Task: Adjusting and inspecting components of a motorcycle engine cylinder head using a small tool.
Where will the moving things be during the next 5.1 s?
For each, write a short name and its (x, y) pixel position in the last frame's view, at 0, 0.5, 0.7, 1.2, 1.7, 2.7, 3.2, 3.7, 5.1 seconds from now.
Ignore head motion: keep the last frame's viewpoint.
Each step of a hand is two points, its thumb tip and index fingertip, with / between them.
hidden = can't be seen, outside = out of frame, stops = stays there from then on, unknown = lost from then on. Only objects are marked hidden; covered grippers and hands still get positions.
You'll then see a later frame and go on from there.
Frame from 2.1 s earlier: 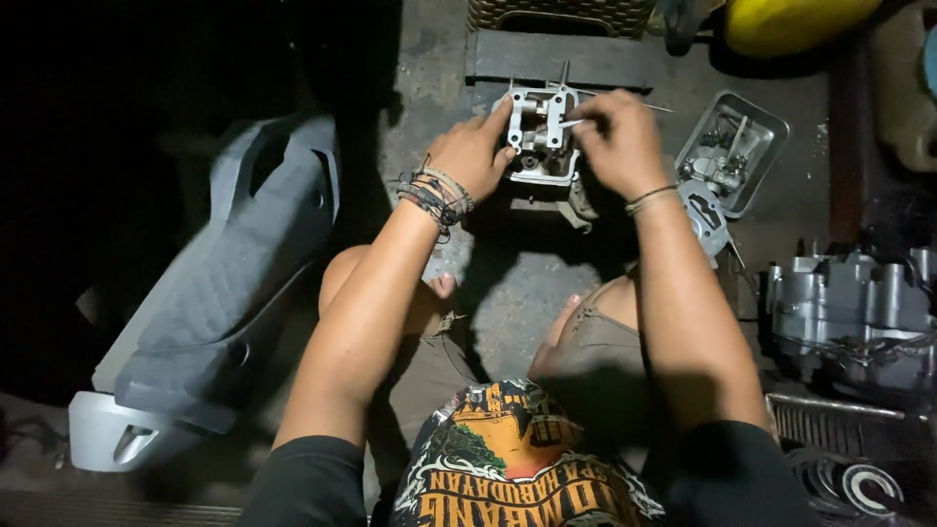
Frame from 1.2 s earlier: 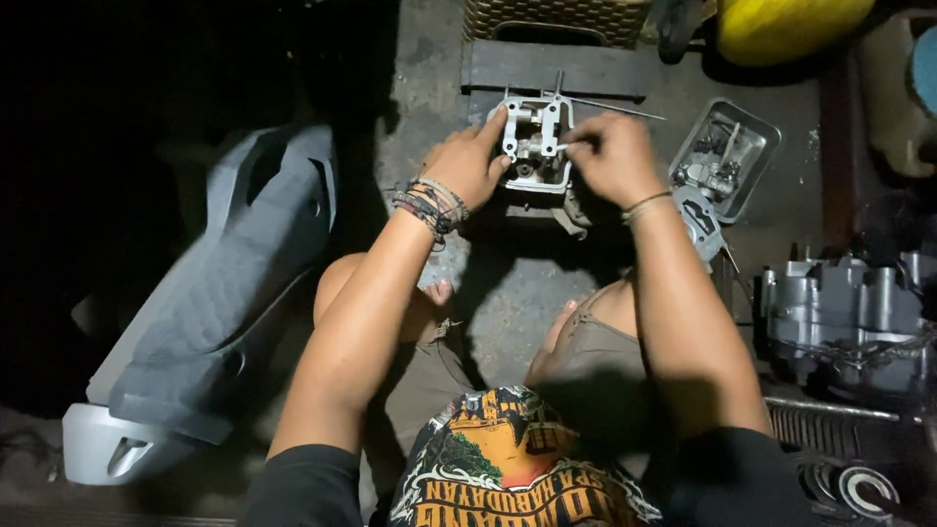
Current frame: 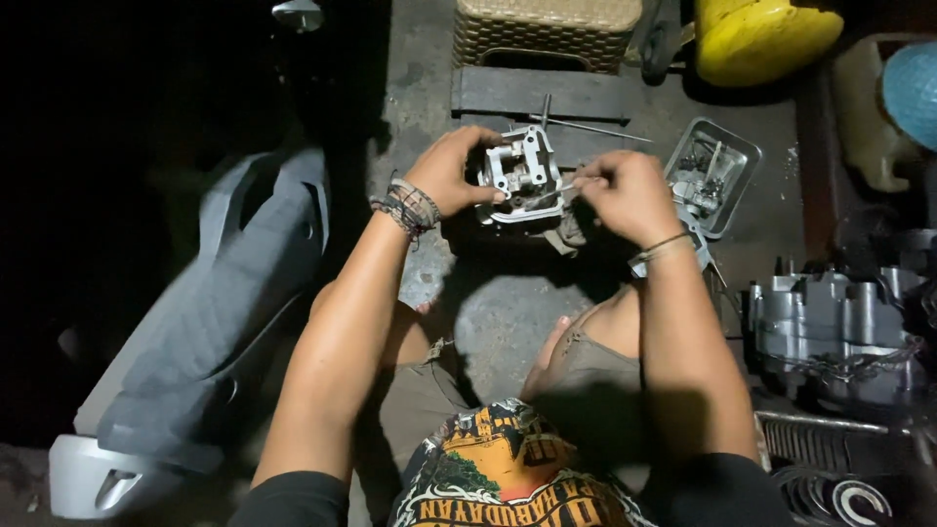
small metal wrench: (565, 187) (598, 179) (608, 155) (578, 157) (570, 115) (563, 188) (568, 207) (563, 202) (563, 195)
left hand: (500, 200)/(497, 142) (466, 147)/(476, 122) (453, 151)/(458, 125) (493, 222)/(482, 145) (512, 217)/(467, 172) (503, 217)/(467, 172) (486, 210)/(456, 169) (490, 212)/(466, 185) (486, 211)/(465, 180)
right hand: (588, 186)/(579, 189) (613, 176)/(610, 177) (623, 152)/(614, 158) (606, 150)/(592, 160) (597, 109)/(582, 117) (564, 185)/(592, 195) (573, 200)/(598, 205) (573, 196)/(597, 208) (574, 193)/(566, 187)

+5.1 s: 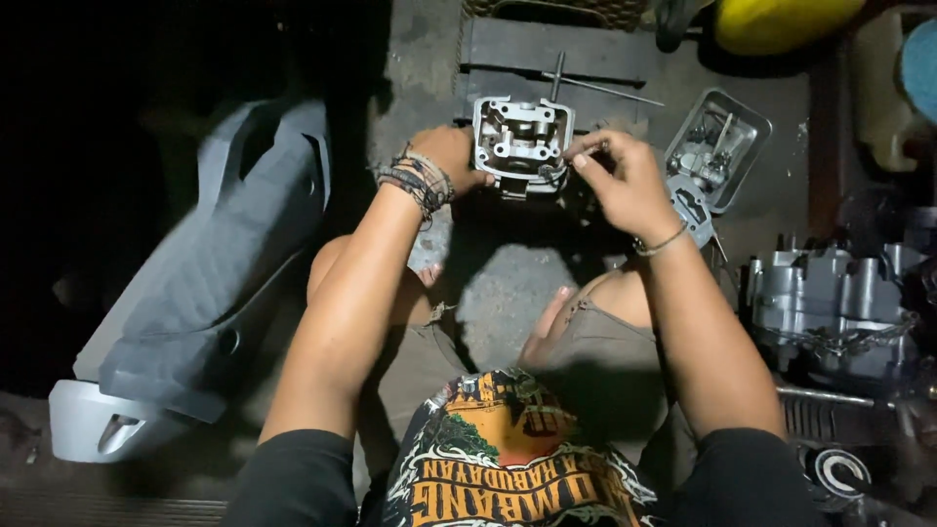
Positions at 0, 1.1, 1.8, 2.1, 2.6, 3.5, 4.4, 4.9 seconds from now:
small metal wrench: (567, 162) (562, 170) (562, 159) (557, 163) (547, 164) (535, 163) (575, 156) (597, 139)
left hand: (487, 179)/(466, 146) (486, 184)/(466, 150) (489, 181)/(465, 150) (489, 179)/(466, 148) (489, 178)/(468, 150) (489, 179)/(466, 147) (491, 175)/(467, 152) (500, 176)/(474, 164)
right hand: (578, 160)/(570, 154) (568, 162)/(561, 158) (572, 153)/(564, 147) (565, 159)/(559, 152) (553, 164)/(548, 156) (545, 166)/(543, 159) (585, 150)/(579, 144) (608, 138)/(597, 132)

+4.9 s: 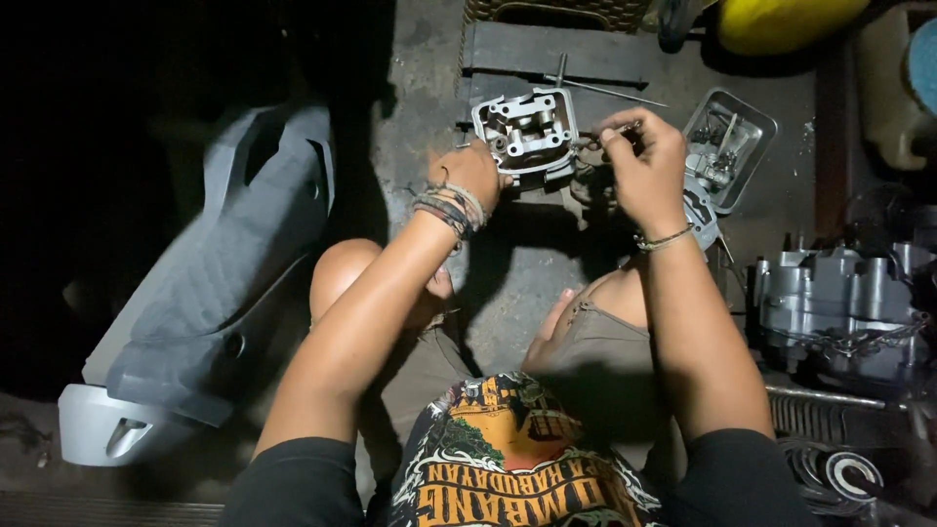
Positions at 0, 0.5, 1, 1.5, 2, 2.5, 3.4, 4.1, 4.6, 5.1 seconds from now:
small metal wrench: (600, 138) (592, 139) (590, 135) (570, 136) (587, 123) (573, 113) stops
left hand: (503, 176)/(477, 163) (495, 169)/(468, 72) (503, 186)/(508, 90) (526, 179)/(490, 117) (509, 181)/(507, 89) (524, 186)/(487, 127) (504, 159)/(474, 109) (510, 165)/(481, 134) (506, 162)/(480, 129) (502, 161)/(478, 127)
right hand: (611, 136)/(600, 131) (601, 131)/(596, 126) (597, 135)/(593, 127) (577, 137)/(597, 148) (600, 121)/(616, 127) (583, 100)/(607, 113) (586, 102)/(586, 103) (582, 110)/(592, 115) (575, 104)/(591, 114) (578, 98)/(589, 102)

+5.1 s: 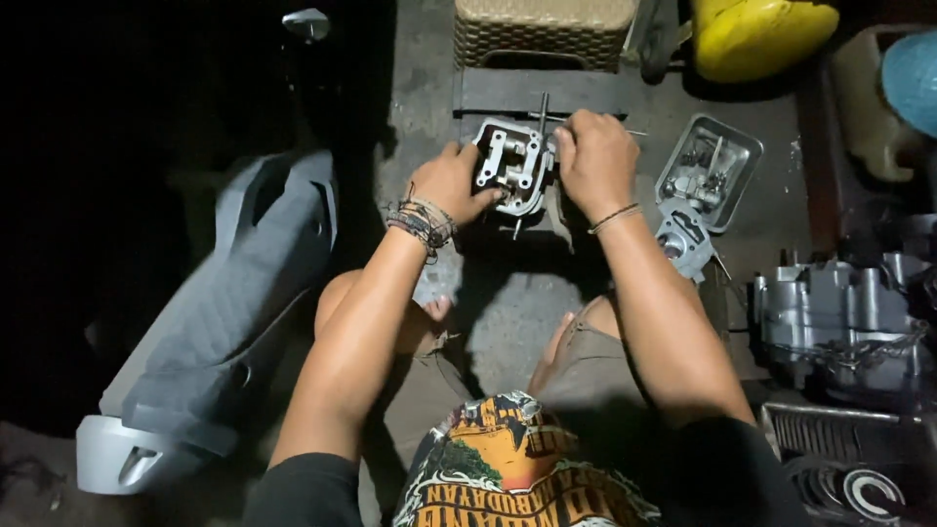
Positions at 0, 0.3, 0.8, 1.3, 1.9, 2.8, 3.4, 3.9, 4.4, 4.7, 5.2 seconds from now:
small metal wrench: (553, 142) (577, 118) (560, 144) (556, 140) (555, 144) (556, 139) (552, 149) (556, 144) (569, 122) (552, 144) (553, 151)
left hand: (494, 194)/(470, 164) (495, 194)/(471, 160) (495, 195)/(471, 160) (496, 192)/(474, 156) (489, 186)/(473, 160) (490, 187)/(474, 162) (496, 180)/(476, 170) (484, 169)/(476, 160) stops
right hand: (560, 133)/(572, 136) (590, 115)/(595, 118) (575, 132)/(582, 137) (564, 138)/(573, 144) (563, 135)/(577, 138) (566, 133)/(579, 137) (561, 148)/(576, 148) (565, 137)/(576, 138) (579, 124)/(586, 130) (558, 144)/(571, 143) (559, 150)/(572, 156)

